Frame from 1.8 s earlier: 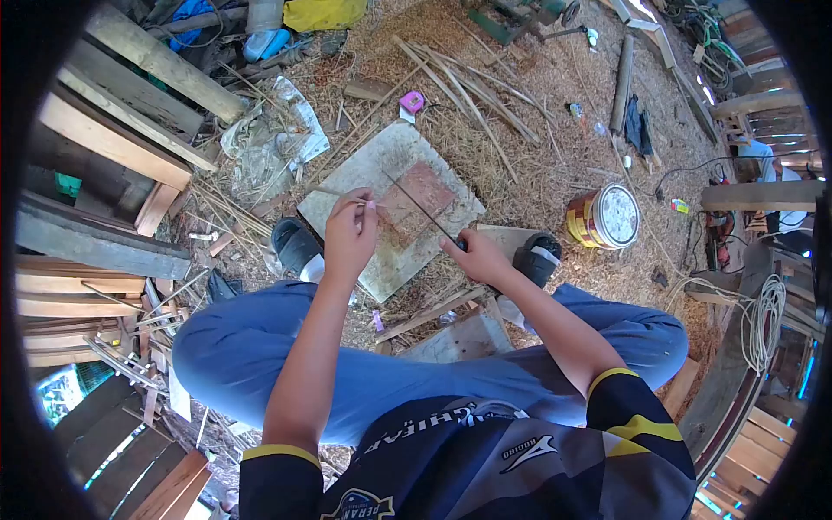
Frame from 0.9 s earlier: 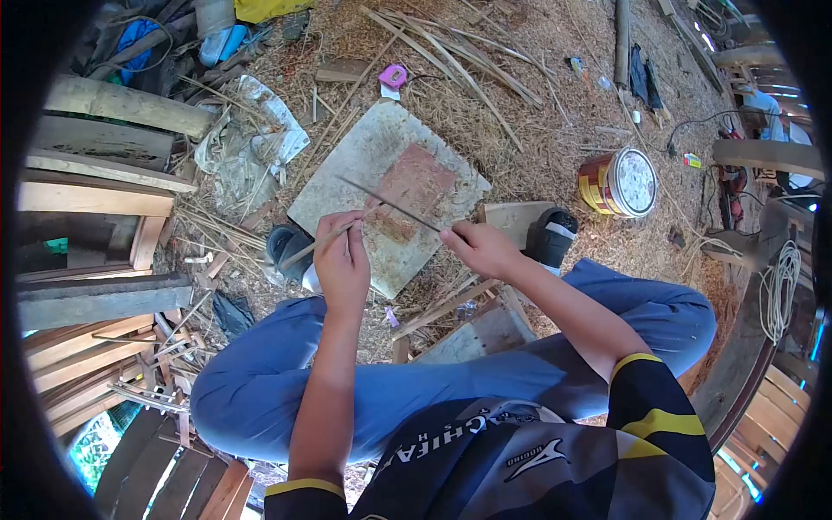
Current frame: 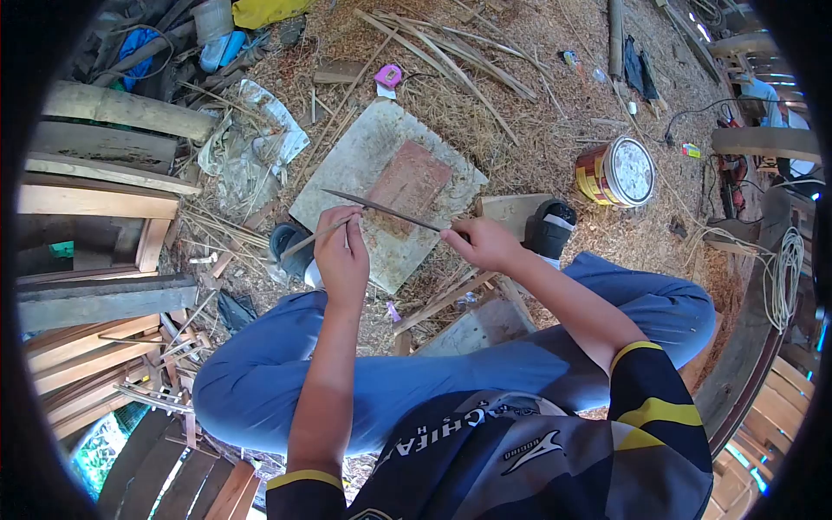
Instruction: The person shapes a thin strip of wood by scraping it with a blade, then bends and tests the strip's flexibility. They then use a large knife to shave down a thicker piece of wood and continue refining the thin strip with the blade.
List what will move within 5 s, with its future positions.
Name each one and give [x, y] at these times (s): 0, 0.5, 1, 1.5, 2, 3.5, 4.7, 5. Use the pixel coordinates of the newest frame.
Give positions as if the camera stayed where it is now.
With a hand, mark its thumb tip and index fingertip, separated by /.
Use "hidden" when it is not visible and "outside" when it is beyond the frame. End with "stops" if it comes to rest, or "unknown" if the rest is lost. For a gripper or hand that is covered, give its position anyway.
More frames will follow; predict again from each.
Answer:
large black-handled knife: [399, 214] [424, 205] [395, 212] [397, 214] [396, 209] [408, 208] [396, 215] [388, 223]
left hand: [355, 218]/[359, 217] [359, 216]/[363, 212] [352, 215]/[353, 214] [350, 216]/[350, 215] [330, 214]/[331, 213] [339, 216]/[336, 216] stops
right hand: [446, 232]/[464, 244] [459, 224]/[476, 236] [441, 236]/[458, 248] [440, 238]/[458, 248] [441, 236]/[461, 248] [441, 236]/[459, 249] [439, 246]/[452, 256] [434, 251]/[449, 260]

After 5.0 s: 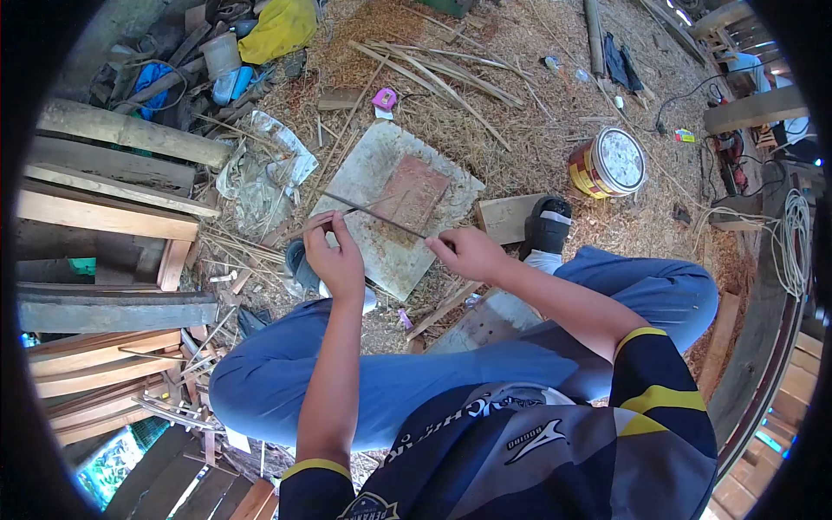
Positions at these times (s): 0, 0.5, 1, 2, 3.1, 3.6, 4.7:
large black-handled knife: [387, 222] [404, 212] [397, 216] [431, 212] [425, 212] [442, 212] [442, 213]
thin wooden strip: [333, 220] [337, 216] [343, 215] [352, 213] stops
right hand: [429, 244]/[446, 255] [439, 233]/[458, 247] [438, 237]/[456, 249] [459, 228]/[474, 240] stops

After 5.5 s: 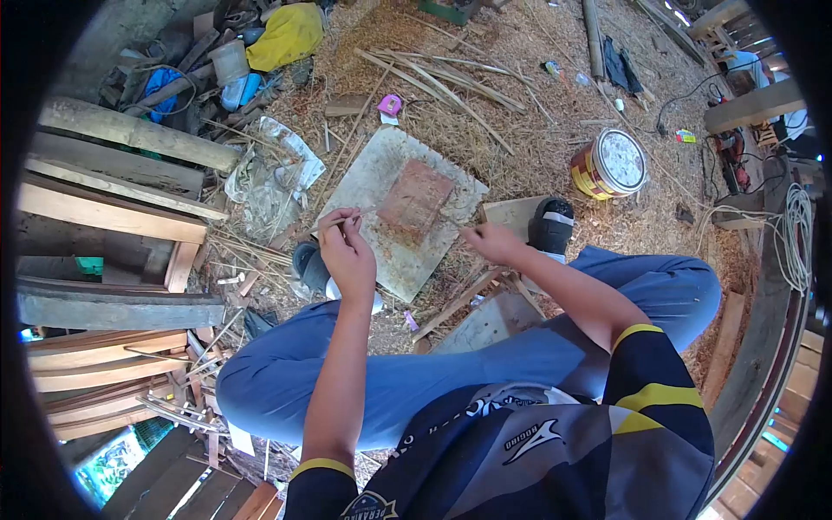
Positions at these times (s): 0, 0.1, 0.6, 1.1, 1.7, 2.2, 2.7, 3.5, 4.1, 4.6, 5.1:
large black-handled knife: [439, 214] [445, 213] [433, 216] [395, 223] [396, 219] [394, 220] [416, 218] [392, 222] [408, 218] [449, 214] [450, 212]
thin wooden strip: [352, 217] [354, 217] [356, 215] [344, 221] [348, 220] [348, 219] [346, 218] [338, 217] [341, 219] [337, 219] [332, 217]
left hand: [349, 220]/[350, 217] [351, 218]/[353, 218] [350, 217]/[352, 220] [348, 221]/[345, 215] [352, 221]/[337, 214] [354, 222]/[341, 217] [352, 221]/[341, 219] [345, 219]/[334, 213] [346, 217]/[329, 214] [337, 217]/[321, 213] [324, 221]/[329, 208]
right hand: [461, 234]/[475, 245] [468, 232]/[482, 245] [457, 233]/[468, 244] [433, 243]/[448, 256] [436, 239]/[450, 250] [435, 240]/[451, 250] [450, 236]/[465, 248] [429, 247]/[445, 258] [441, 241]/[455, 253] [471, 230]/[489, 242] [472, 231]/[488, 244]

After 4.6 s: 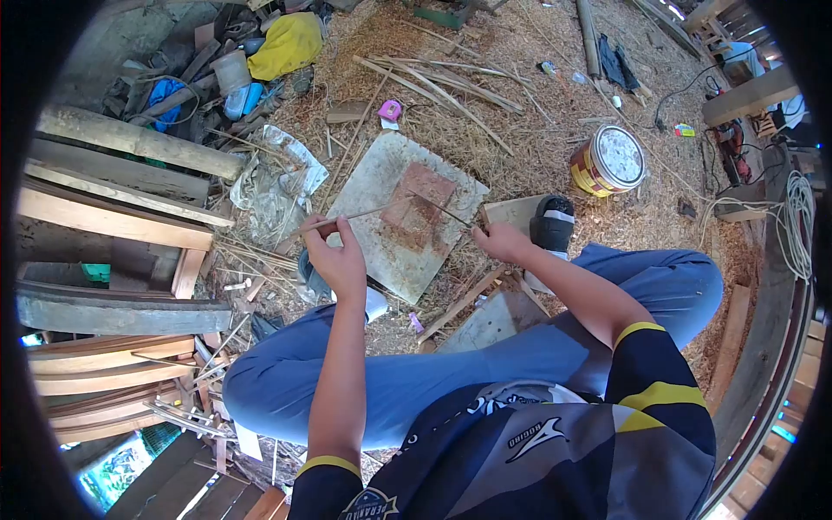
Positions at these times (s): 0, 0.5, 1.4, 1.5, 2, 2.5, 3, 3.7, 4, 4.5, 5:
large black-handled knife: [450, 214] [449, 212] [435, 211] [413, 206] [395, 211] [380, 214] [401, 209] [407, 208] [405, 211] [433, 205] [423, 205]
thin wooden strip: [339, 221] [334, 219] [349, 205] [348, 206] [358, 208] stops
left hand: [340, 219]/[323, 215] [327, 222]/[331, 210] [327, 212]/[325, 207] [331, 213]/[329, 208] [341, 215]/[339, 215] stops
right hand: [472, 230]/[491, 242] [473, 231]/[490, 244] [456, 228]/[473, 244] [448, 228]/[463, 247] [430, 234]/[442, 246] [424, 239]/[437, 249] [437, 227]/[453, 242] [451, 222]/[466, 233] [451, 224]/[464, 231] [469, 216]/[487, 226] [462, 220]/[479, 227]

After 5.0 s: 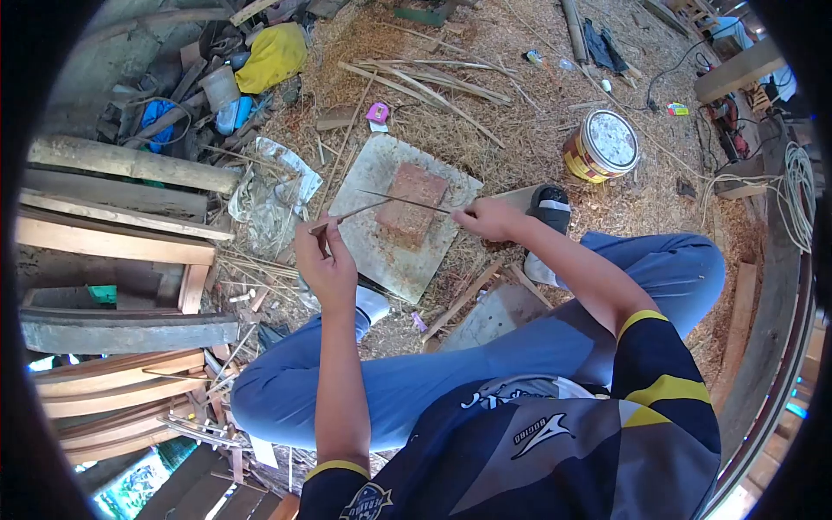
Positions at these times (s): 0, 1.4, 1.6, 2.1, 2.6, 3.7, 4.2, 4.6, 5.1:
large black-handled knife: [420, 204] [466, 175] [464, 183] [461, 199] stops
thin wooden strip: [347, 216] [310, 242] [299, 213] [364, 172] [384, 159] [396, 167] [416, 155] [423, 119] [406, 10]
thin wooden strip: [346, 140] [346, 140] [346, 140] [346, 140] [346, 140] [352, 133] [353, 127] [294, 149] [285, 105]
left hand: [332, 223]/[332, 222] [335, 258]/[335, 250] [340, 256]/[342, 243] [388, 260]/[399, 247] [390, 259]/[406, 253] [331, 183]/[329, 178] [333, 168]/[335, 153] [295, 133]/[316, 127] [237, 70]/[259, 62]
right hand: [454, 216]/[472, 222] [469, 217]/[477, 201] [458, 209]/[465, 195] [377, 200]/[367, 198] [389, 200]/[379, 194] [409, 200]/[409, 197] [420, 184]/[421, 181] [421, 146]/[422, 141] [435, 72]/[425, 62]

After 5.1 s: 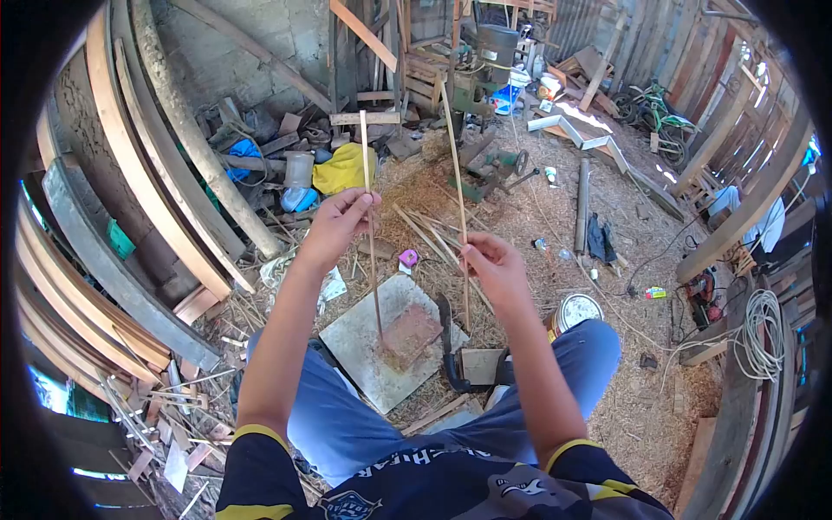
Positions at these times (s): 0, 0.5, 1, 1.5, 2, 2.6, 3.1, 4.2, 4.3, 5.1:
thin wooden strip: [462, 208] [435, 204] [406, 199] [404, 207] [400, 209] [399, 213] [400, 210] [397, 216] [397, 216] [396, 222]
thin wooden strip: [370, 227] [383, 221] [387, 205] [388, 206] [385, 208] [387, 209] [388, 209] [389, 213] [389, 214] [389, 224]
left hand: [368, 197]/[379, 199] [375, 199]/[385, 197] [382, 201]/[385, 197] [385, 202]/[387, 197] [381, 204]/[382, 198] [381, 205]/[381, 200] stops
right hand: [464, 249]/[460, 241] [446, 258]/[443, 250] [428, 267]/[424, 259] [425, 272]/[424, 264] [423, 273]/[419, 264] [421, 274]/[415, 265] [420, 275]/[415, 266] stops

